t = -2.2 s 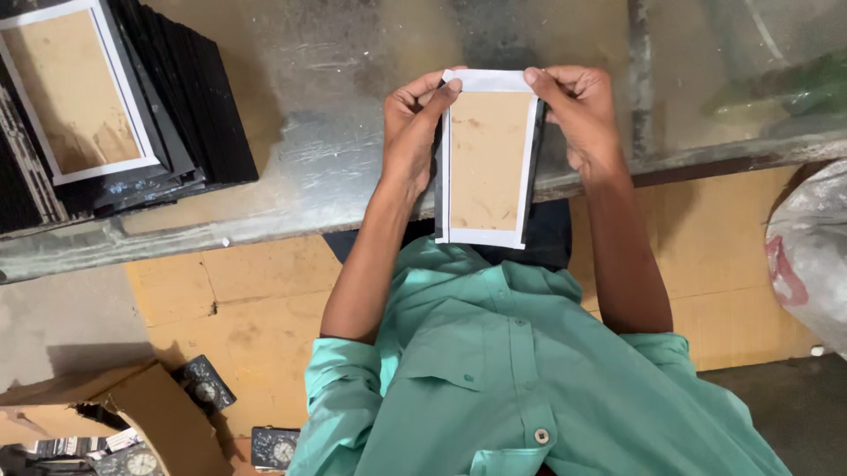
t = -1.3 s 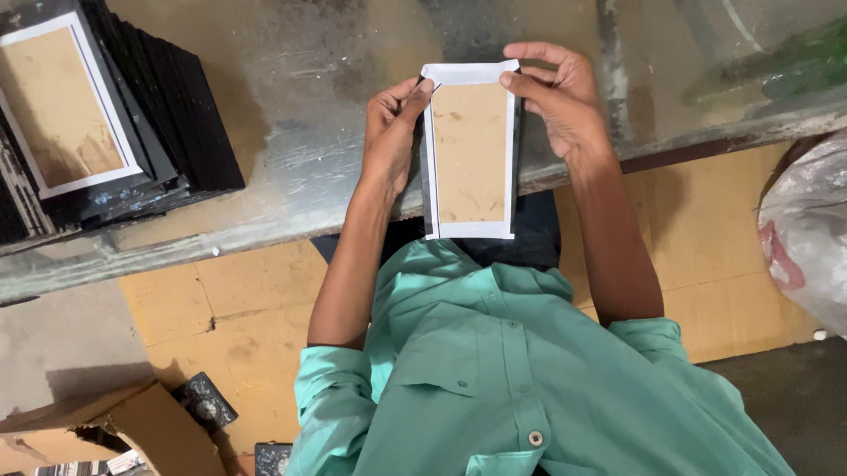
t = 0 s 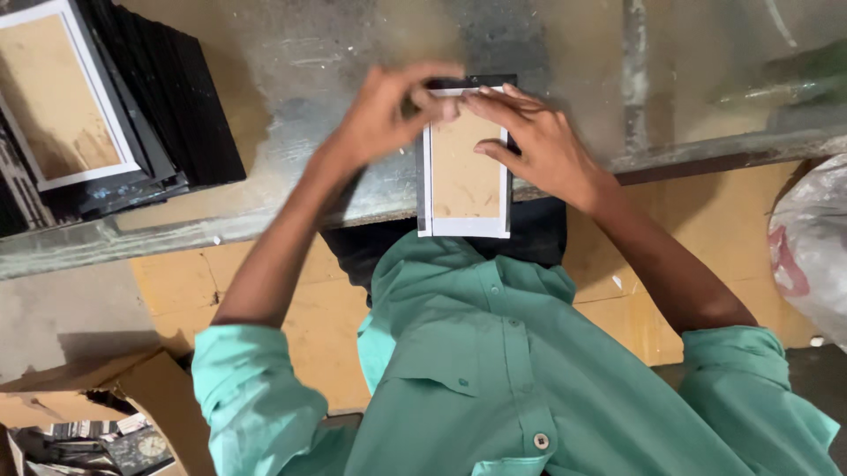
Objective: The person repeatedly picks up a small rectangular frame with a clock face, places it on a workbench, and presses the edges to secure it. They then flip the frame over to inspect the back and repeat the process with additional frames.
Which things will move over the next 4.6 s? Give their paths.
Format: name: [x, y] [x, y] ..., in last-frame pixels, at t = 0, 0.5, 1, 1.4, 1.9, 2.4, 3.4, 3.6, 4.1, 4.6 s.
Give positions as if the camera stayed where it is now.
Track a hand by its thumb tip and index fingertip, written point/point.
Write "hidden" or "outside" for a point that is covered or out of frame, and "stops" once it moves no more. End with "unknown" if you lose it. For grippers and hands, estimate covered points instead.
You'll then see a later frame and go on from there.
clock-print covered board: [466, 159] [463, 157] [456, 158] [475, 151] [555, 77] [488, 132] [481, 132] [477, 139] [476, 147] [477, 138]
left hand: [445, 100]/[453, 61] [505, 50]/[500, 33] [535, 67]/[570, 29] [513, 20]/outside [461, 158]/[489, 90] [421, 70]/[456, 64] [435, 68]/[439, 44] [416, 46]/[466, 60] [436, 51]/[474, 62] [445, 81]/[461, 54]
right hand: [472, 156]/[467, 96] [462, 165]/[519, 76] [456, 165]/[554, 64] [457, 196]/[541, 86] [598, 90]/[638, 41] [553, 54]/[535, 71] [532, 66]/[516, 69] [527, 72]/[511, 77] [526, 79]/[511, 81] [538, 79]/[515, 73]

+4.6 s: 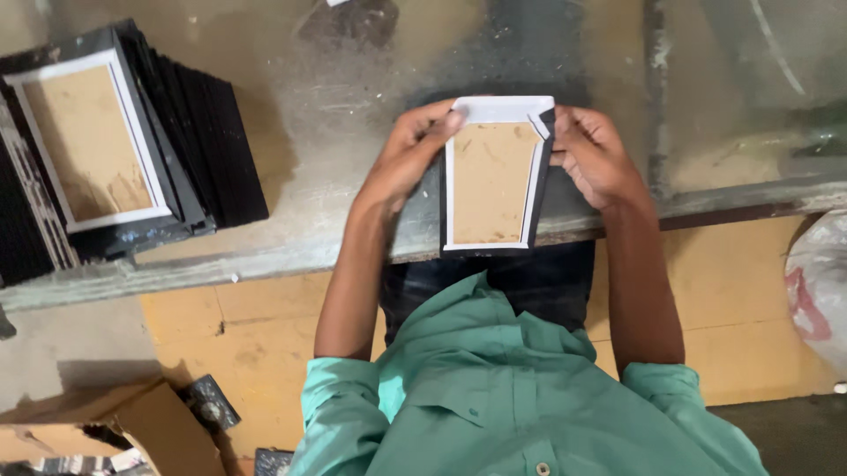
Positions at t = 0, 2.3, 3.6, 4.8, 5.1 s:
clock-print covered board: [494, 176] [467, 189] [111, 152] [125, 141] [125, 141]
left hand: [468, 125]/[481, 101] [558, 85]/[605, 46] [211, 177]/[147, 137] outside outside
right hand: [551, 125]/[529, 119] [488, 178]/[601, 88] [522, 194]/[584, 139] [539, 204]/[562, 185] [548, 198]/[567, 179]

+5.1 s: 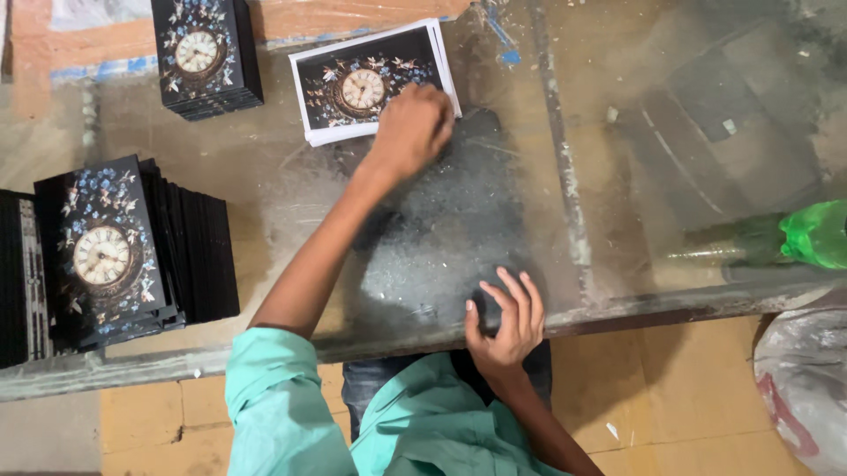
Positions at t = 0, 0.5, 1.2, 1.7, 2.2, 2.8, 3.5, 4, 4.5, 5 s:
clock-print covered board: [373, 82] [373, 82] [373, 82] [375, 68] [419, 120] [442, 274] [449, 264] [446, 251] [451, 284] [466, 265]
left hand: [445, 122]/[441, 116] [441, 140]/[451, 117] [452, 117]/[446, 111] [438, 73]/[424, 70] [297, 66]/[324, 60] [387, 282]/[426, 248] [395, 269]/[416, 235] [422, 218]/[400, 202] [346, 239]/[391, 212] [416, 254]/[439, 231]
right hand: [476, 300]/[489, 283] [463, 110]/[470, 101] [466, 116]/[467, 108] [468, 113]/[469, 106] [463, 181]/[476, 120] [464, 261]/[456, 234] [442, 277]/[447, 222] [415, 288]/[488, 200] [481, 310]/[480, 294] [491, 245]/[487, 223]

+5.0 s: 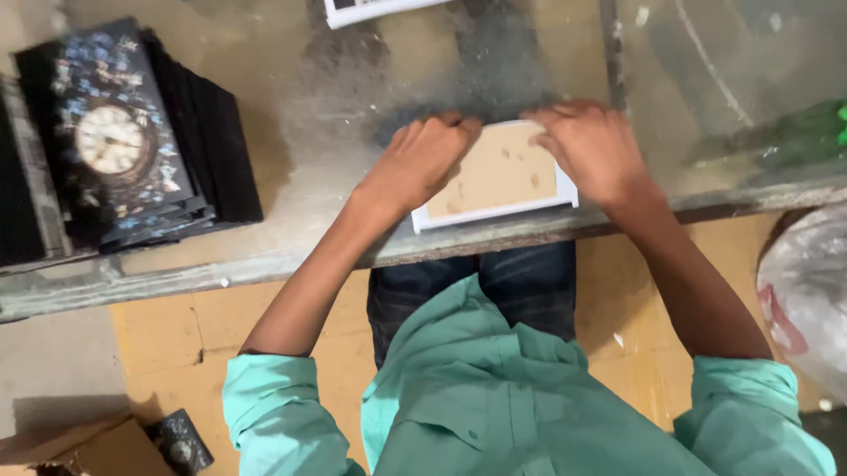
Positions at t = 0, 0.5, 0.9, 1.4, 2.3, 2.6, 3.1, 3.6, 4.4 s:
clock-print covered board: [494, 172] [489, 177] [484, 181] [507, 172] [489, 191] [481, 201] [476, 201] [481, 181] [467, 200]
left hand: [443, 156]/[469, 129] [458, 186]/[472, 162] [383, 191]/[391, 152] [472, 198]/[463, 197] [455, 118]/[471, 126] [451, 132]/[472, 94] [465, 160]/[472, 136] [491, 50]/[493, 39] [510, 82]/[496, 56]
right hand: [528, 143]/[525, 118] [486, 198]/[489, 154] [522, 190]/[572, 109] [530, 178]/[593, 116] [531, 132]/[517, 122] [514, 141]/[514, 125] [483, 197]/[484, 126] [487, 174]/[493, 138] [456, 237]/[537, 141]

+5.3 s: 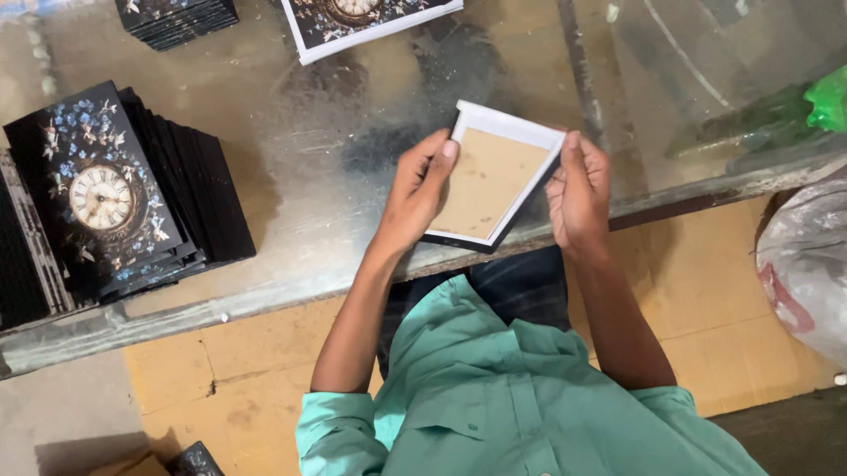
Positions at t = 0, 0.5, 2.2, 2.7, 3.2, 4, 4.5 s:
clock-print covered board: [487, 178] [474, 184] [469, 192] [468, 185] [472, 212] [132, 213] [86, 175]
left hand: [456, 140]/[476, 147] [423, 128]/[452, 140] [455, 180]/[460, 148] [483, 99]/[507, 51] [537, 99]/[560, 63] [38, 207]/[26, 232] [262, 125]/[199, 88]
right hand: [568, 132]/[541, 122] [553, 134]/[525, 141] [480, 193]/[467, 136] [467, 183]/[479, 145] [464, 190]/[549, 104] [495, 197]/[561, 140] [495, 180]/[543, 126]

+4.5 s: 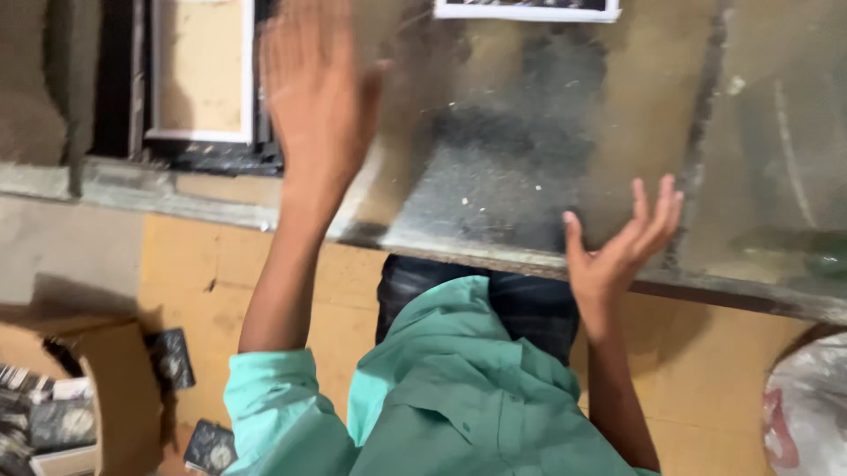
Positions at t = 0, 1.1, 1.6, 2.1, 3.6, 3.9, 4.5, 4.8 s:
clock-print covered board: [527, 7] outside [549, 223] [557, 176] [504, 122] [490, 135] [493, 215] [527, 182]
left hand: [375, 72]/[336, 12] outside [559, 141]/[583, 91] [525, 141]/[556, 110] [473, 90]/[443, 55] [459, 106]/[450, 106] [490, 189]/[543, 88] [473, 163]/[520, 132]
right hand: [568, 215]/[642, 184] [633, 212]/[724, 193] [598, 226]/[596, 204] [590, 150]/[598, 123] [464, 167]/[559, 97] [484, 169]/[616, 126] [535, 205]/[536, 180] [585, 175]/[590, 138]

